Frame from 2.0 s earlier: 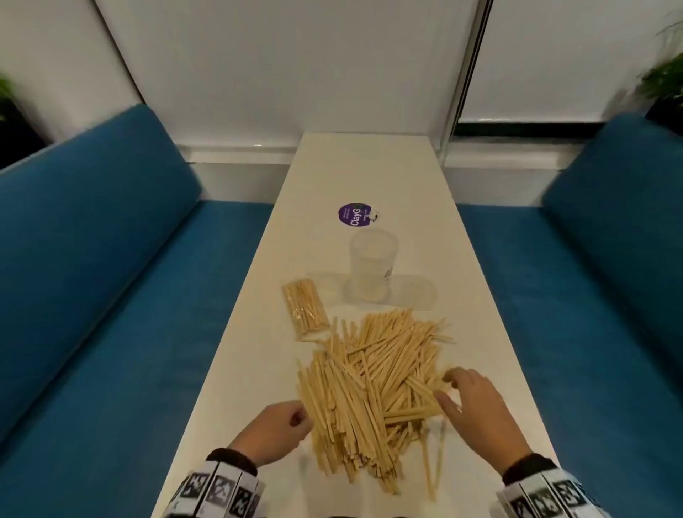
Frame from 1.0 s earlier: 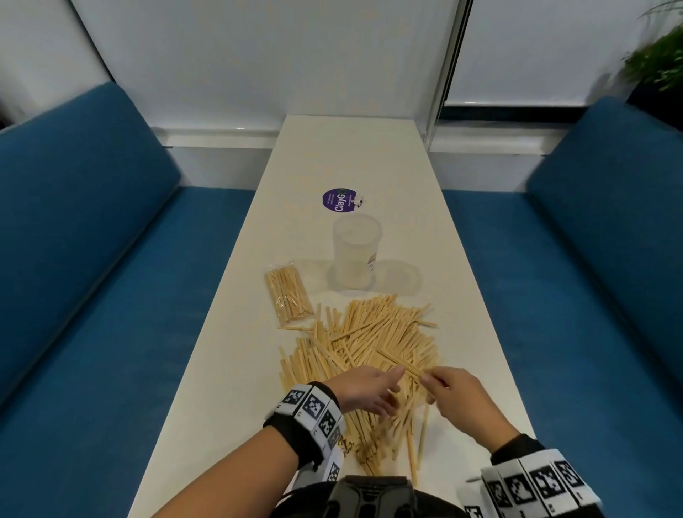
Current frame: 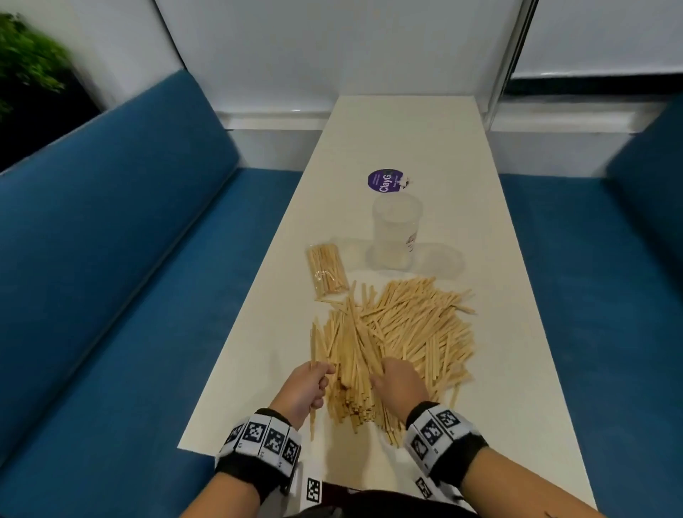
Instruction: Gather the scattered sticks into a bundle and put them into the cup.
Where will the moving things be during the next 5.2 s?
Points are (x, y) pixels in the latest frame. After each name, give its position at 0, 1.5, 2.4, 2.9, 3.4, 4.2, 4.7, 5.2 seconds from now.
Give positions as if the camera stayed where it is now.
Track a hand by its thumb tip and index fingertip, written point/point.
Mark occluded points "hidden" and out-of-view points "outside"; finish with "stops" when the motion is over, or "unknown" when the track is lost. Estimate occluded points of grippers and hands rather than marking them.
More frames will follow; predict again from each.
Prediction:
bundle of wooden sticks: (350, 352) (341, 344) (339, 315) (328, 265) (341, 272) (363, 309) (355, 303) (348, 265)
left hand: (326, 364)/(334, 373) (340, 328)/(345, 343) (346, 298)/(351, 323) (335, 256)/(337, 265) (354, 276)/(354, 297) (380, 324)/(358, 333) (372, 302)/(362, 324) (362, 253)/(363, 283)
right hand: (372, 371)/(378, 378) (374, 359)/(389, 356) (343, 328)/(349, 327) (359, 302)/(343, 311) (353, 277)/(349, 291) (383, 253)/(374, 235) (348, 277)/(349, 254) (379, 293)/(360, 304)

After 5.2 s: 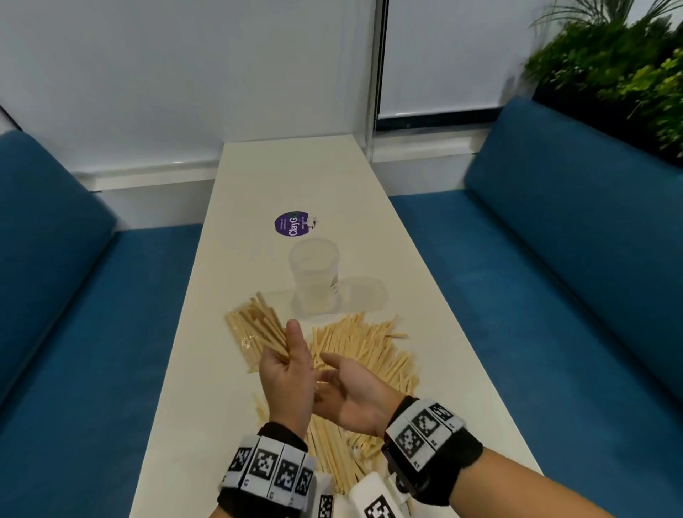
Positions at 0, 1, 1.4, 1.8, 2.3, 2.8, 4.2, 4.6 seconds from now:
bundle of wooden sticks: (282, 340) hidden hidden (315, 275) stops
bundle of wooden sticks: hidden hidden hidden hidden hidden hidden (331, 367) (344, 343)

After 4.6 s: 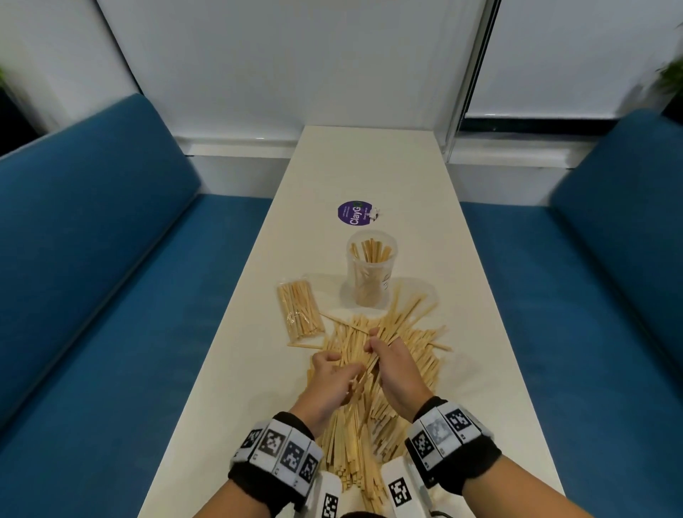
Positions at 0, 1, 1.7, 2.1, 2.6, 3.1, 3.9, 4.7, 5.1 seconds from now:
bundle of wooden sticks: (386, 340) (394, 309) (348, 326) (336, 332) (321, 343) (332, 302) (354, 401) (376, 357) (368, 364)
left hand: (358, 360)/(346, 354) (364, 362)/(381, 383) (366, 312)/(377, 327) (329, 306)/(355, 323) (290, 305)/(309, 317) (341, 289)/(356, 306) (369, 383)/(365, 392) (388, 340)/(395, 358) (375, 344)/(384, 361)
right hand: (370, 339)/(366, 346) (375, 305)/(366, 291) (346, 357)/(346, 317) (336, 348)/(365, 287) (385, 343)/(369, 332) (369, 325)/(340, 334) (412, 397)/(412, 394) (402, 344)/(411, 344) (404, 368)/(400, 370)

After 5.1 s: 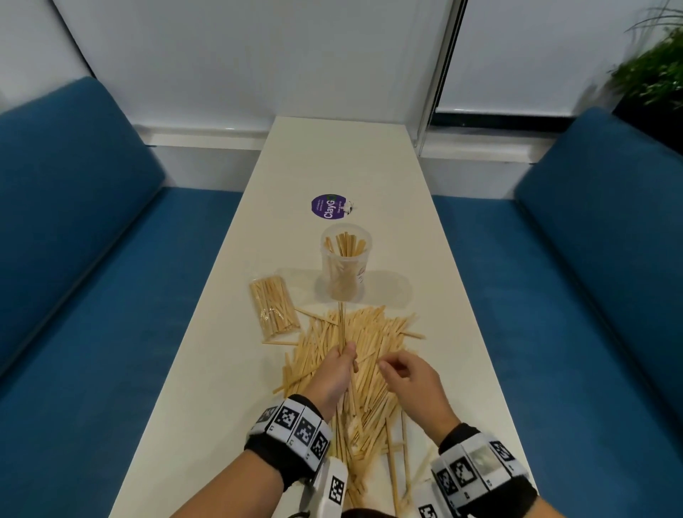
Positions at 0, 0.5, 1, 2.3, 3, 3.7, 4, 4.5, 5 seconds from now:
bundle of wooden sticks: (345, 358) (272, 405) (302, 423) (364, 347) (334, 290) (372, 323) (385, 327) (392, 291) (384, 313)
left hand: (351, 337)/(360, 354) (287, 395)/(287, 409) (321, 409)/(301, 399) (380, 335)/(377, 344) (353, 292)/(356, 296) (385, 343)/(392, 343) (396, 371)/(388, 365) (351, 326)/(383, 337) (353, 314)/(381, 332)
right hand: (380, 360)/(376, 363) (386, 433)/(416, 447) (376, 419)/(392, 422) (370, 358)/(369, 318) (368, 327)/(337, 337) (358, 293)/(346, 311) (378, 293)/(376, 316) (389, 259)/(375, 268) (373, 274)/(352, 306)

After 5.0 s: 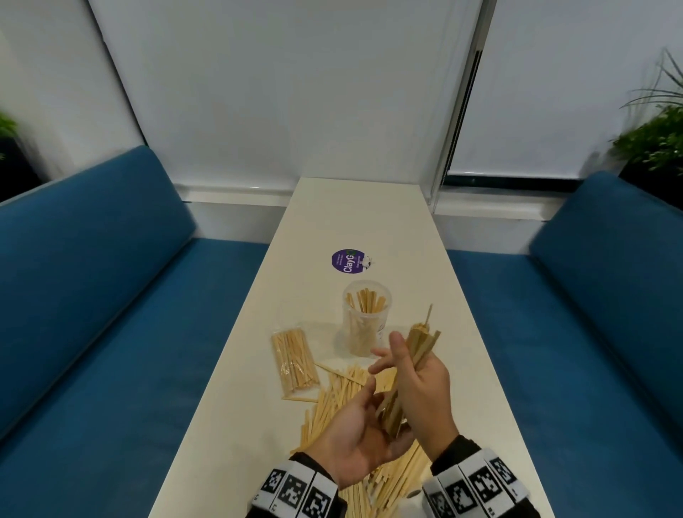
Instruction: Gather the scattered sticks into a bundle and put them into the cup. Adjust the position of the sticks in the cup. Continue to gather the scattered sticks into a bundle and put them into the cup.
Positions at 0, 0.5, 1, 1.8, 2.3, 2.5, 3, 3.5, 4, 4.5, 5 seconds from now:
clear plastic cup: (365, 317) (365, 317) (365, 317) (365, 317) (365, 317) (367, 315) (373, 310) (379, 304) (375, 303) (377, 316) (378, 321)
bundle of wooden sticks: (409, 376) (403, 387) (387, 388) hidden hidden hidden hidden (380, 324) (369, 307) (380, 321) (381, 325)
left hand: (376, 374)/(405, 394) (404, 416)/(397, 434) (393, 412)/(373, 440) unknown
right hand: (398, 337)/(377, 367) (386, 346)/(445, 288) (388, 342)/(415, 328) unknown

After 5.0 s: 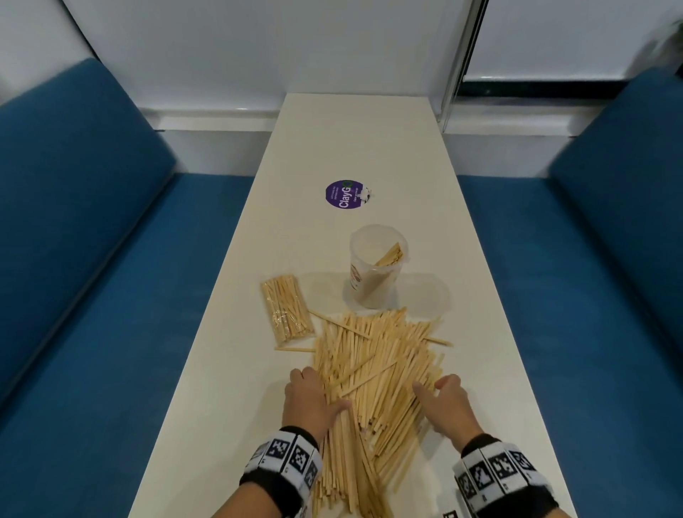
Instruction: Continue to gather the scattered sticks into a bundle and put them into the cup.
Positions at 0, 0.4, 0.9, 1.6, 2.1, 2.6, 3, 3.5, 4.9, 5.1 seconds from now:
bundle of wooden sticks: hidden (322, 401) (316, 368) (335, 377) (387, 404) (398, 349) (388, 346) (367, 355) (332, 319) (355, 330)
left hand: (350, 393)/(315, 372) (324, 381)/(322, 389) (319, 372)/(322, 372) (330, 336)/(332, 344) (292, 314)/(304, 323) (377, 381)/(383, 401) (385, 398)/(390, 417) (406, 351)/(388, 354) (352, 314)/(363, 341) (375, 326)/(382, 347)
right hand: (413, 381)/(434, 386) (397, 380)/(401, 391) (320, 422)/(337, 397) (336, 412)/(344, 421) (385, 432)/(388, 442) (383, 370)/(383, 384) (373, 373)/(371, 394) (358, 379)/(353, 404) (361, 349)/(342, 369) (378, 319)/(361, 317)

